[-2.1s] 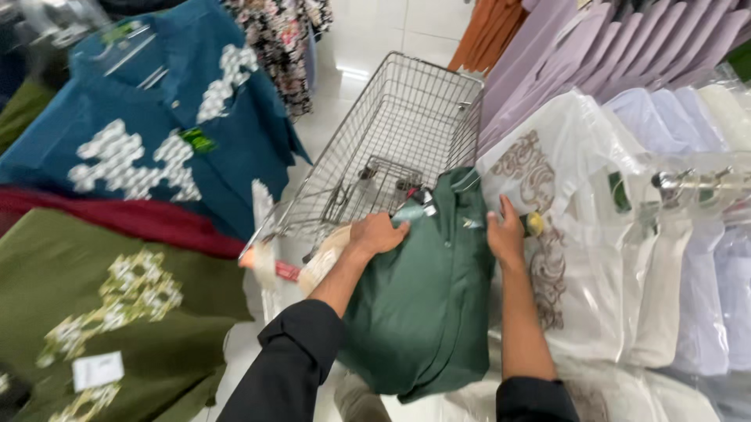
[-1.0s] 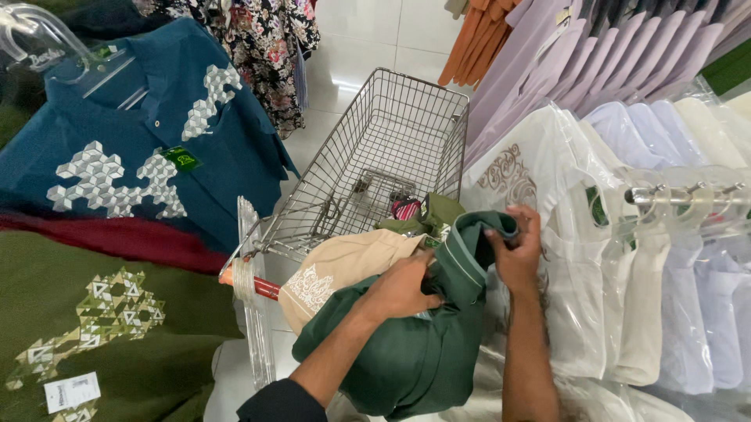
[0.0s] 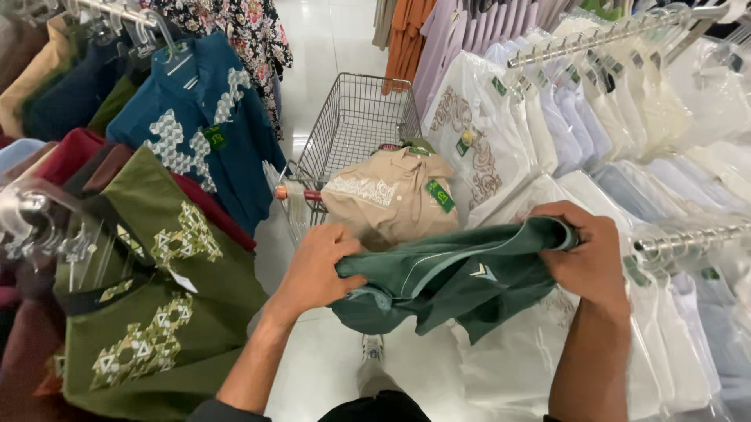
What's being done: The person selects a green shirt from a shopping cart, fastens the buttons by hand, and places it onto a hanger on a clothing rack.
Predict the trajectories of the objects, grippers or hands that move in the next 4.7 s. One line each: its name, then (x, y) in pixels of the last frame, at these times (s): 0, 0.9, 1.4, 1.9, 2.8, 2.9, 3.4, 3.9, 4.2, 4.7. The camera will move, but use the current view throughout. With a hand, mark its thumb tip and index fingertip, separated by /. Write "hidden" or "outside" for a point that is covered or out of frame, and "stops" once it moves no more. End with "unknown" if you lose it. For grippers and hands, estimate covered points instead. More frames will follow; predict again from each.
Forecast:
dark green shirt: (452, 279) (384, 347) (390, 339) (460, 387) (409, 216) (401, 216) (400, 221) (397, 220) (391, 228) (412, 204)
left hand: (367, 276)/(357, 261) (281, 312)/(246, 305) (248, 310)/(252, 292) (326, 391)/(343, 390) (362, 105)/(354, 117) (358, 129)/(352, 135) (382, 167)/(383, 158) (379, 147)/(371, 138) (356, 173)/(343, 176) (363, 146)/(345, 133)
right hand: (550, 248)/(529, 223) (520, 327)/(530, 328) (541, 333)/(551, 321) (586, 327)/(576, 326) (467, 111)/(464, 118) (444, 128)/(443, 136) (423, 154)/(409, 144) (412, 158)/(409, 153) (438, 167)/(440, 167) (487, 145)/(496, 143)

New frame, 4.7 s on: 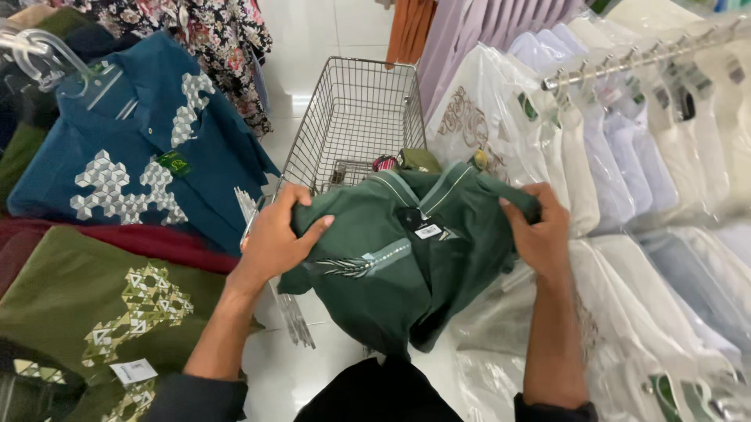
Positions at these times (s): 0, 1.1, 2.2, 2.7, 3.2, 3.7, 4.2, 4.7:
dark green shirt: (405, 264) (391, 230) (380, 240) stops
left hand: (333, 220)/(308, 202) (347, 130)/(328, 131) (260, 247)/(249, 251) (264, 262)/(227, 257) (323, 269)/(316, 250) (298, 280)/(294, 259) (260, 269)/(252, 249) (261, 270)/(267, 251)
right hand: (505, 201)/(518, 199) (444, 147)/(458, 152) (389, 194)/(386, 202) (293, 281)/(286, 280) (297, 298)/(302, 279) (280, 272)/(284, 265) (286, 262)/(285, 258) (287, 262)/(285, 254)

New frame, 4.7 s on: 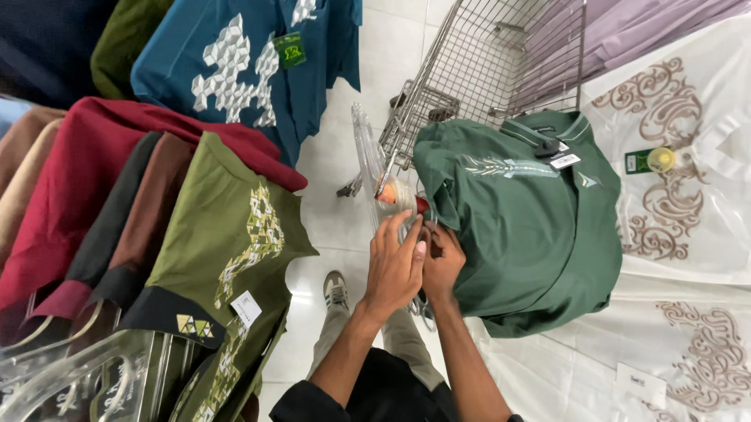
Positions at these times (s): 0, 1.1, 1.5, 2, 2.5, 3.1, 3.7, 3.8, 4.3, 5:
dark green shirt: (522, 223) (522, 223) (522, 223) (522, 223) (522, 223) (505, 220) (545, 198) (555, 199) (525, 205) (530, 207)
clear plastic hanger: (420, 281) (437, 297) (518, 381) (577, 395) (697, 322) outside (639, 124) (619, 125) (603, 115) (589, 125)
left hand: (421, 244)/(421, 218) (424, 252)/(425, 225) (476, 352)/(470, 287) (526, 361)/(509, 357) (568, 233)/(550, 221) (531, 145)/(539, 135) (593, 100)/(612, 97) (618, 89)/(636, 89) (583, 133)/(540, 78) (581, 131)/(573, 128)
right hand: (426, 229)/(427, 220) (465, 301)/(460, 295) (583, 395)/(578, 382) outside/(637, 393) (686, 383)/outside (728, 206)/outside (651, 172)/(666, 106) (631, 175)/(649, 108) (607, 179)/(619, 128) (585, 196)/(590, 150)

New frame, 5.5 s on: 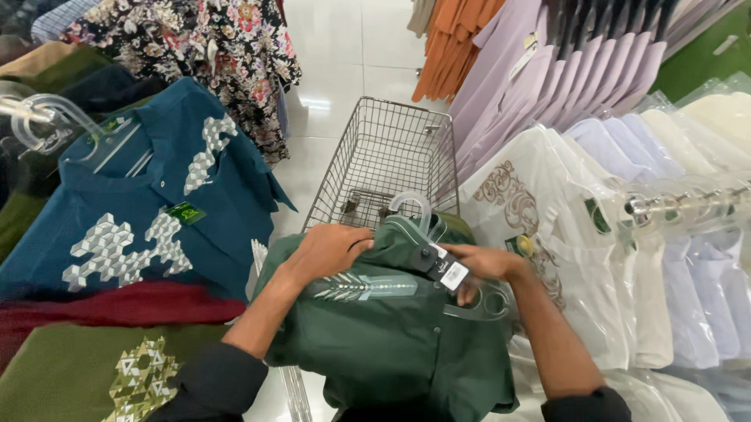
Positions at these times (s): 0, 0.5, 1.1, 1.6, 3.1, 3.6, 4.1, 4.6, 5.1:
dark green shirt: (393, 319) (392, 315) (395, 319) (399, 318) (412, 354) outside outside outside outside
clear plastic hanger: (411, 244) (398, 242) (417, 250) (435, 242) (461, 285) outside outside outside outside
left hand: (369, 243)/(371, 241) (356, 248)/(352, 239) (368, 254)/(365, 238) (381, 255)/(385, 242) (371, 287)/(378, 270) outside outside outside outside
right hand: (457, 266)/(438, 245) (471, 260)/(485, 258) (524, 276)/(529, 269) (478, 262)/(479, 237) (505, 300)/(501, 280) outside outside outside outside

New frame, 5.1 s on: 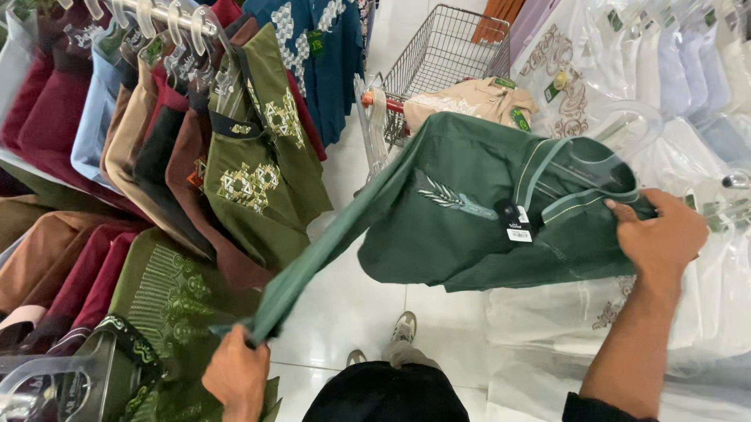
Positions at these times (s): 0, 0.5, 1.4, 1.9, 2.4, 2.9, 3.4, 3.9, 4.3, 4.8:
dark green shirt: (493, 217) (510, 274) (379, 231) (368, 204) (373, 201) (359, 189) (351, 191) (353, 162) (336, 164) (339, 182)
clear plastic hanger: (593, 164) (513, 225) (379, 140) (350, 110) (347, 103) (333, 86) (340, 92) (361, 60) (325, 51) (336, 79)
left hand: (258, 343)/(249, 343) (354, 280)/(340, 252) (290, 131)/(291, 139) (271, 106)/(258, 121) (261, 108)/(252, 116) (245, 102)/(232, 114) (243, 108)/(243, 105) (257, 90)/(252, 93) (215, 93)/(217, 88) (225, 107)/(236, 93)
right hand: (611, 199)/(636, 195) (559, 251)/(566, 245) (526, 289)/(519, 272) (561, 302)/(574, 298) (604, 303)/(620, 292) (635, 302)/(648, 327) (569, 334)/(582, 346) (515, 259)/(544, 239) (468, 207)/(468, 190) (541, 252)/(544, 249)

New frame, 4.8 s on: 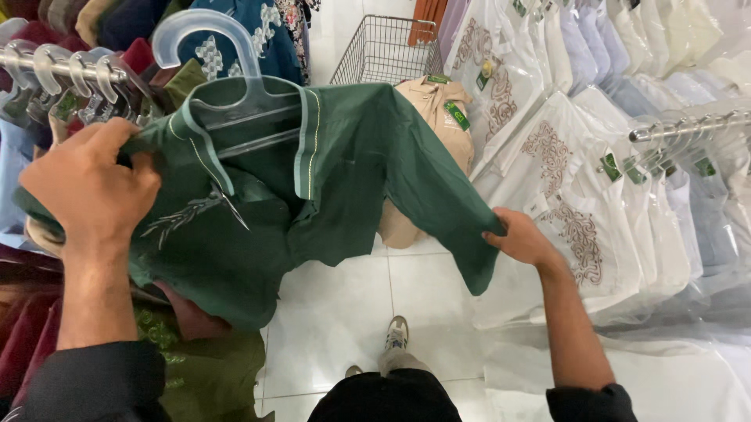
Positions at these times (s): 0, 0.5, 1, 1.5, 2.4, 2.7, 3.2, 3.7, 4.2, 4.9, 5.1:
dark green shirt: (270, 205) (322, 194) (368, 209) (437, 156) (408, 101) (412, 97) (408, 108) (405, 120) (406, 117) (411, 115) (412, 112)
clear plastic hanger: (249, 105) (301, 116) (406, 150) (464, 124) (419, 77) stops
left hand: (131, 154)/(139, 138) (211, 177)/(219, 180) (310, 172)/(311, 171) (371, 119)/(365, 117) (386, 70)/(382, 59) (428, 106)/(417, 102) (425, 114)/(421, 111) (435, 120)/(434, 121) (438, 115)/(436, 118) (430, 117)/(431, 122) (432, 113)/(433, 118)
right hand: (486, 235)/(489, 231) (409, 332)/(414, 325) (477, 156)/(481, 129) (523, 119)/(528, 115) (452, 70)/(454, 57) (430, 74)/(426, 71) (434, 112)/(447, 111) (442, 134)/(440, 133) (441, 127)/(442, 127) (446, 121)/(447, 117) (448, 122)/(439, 116)

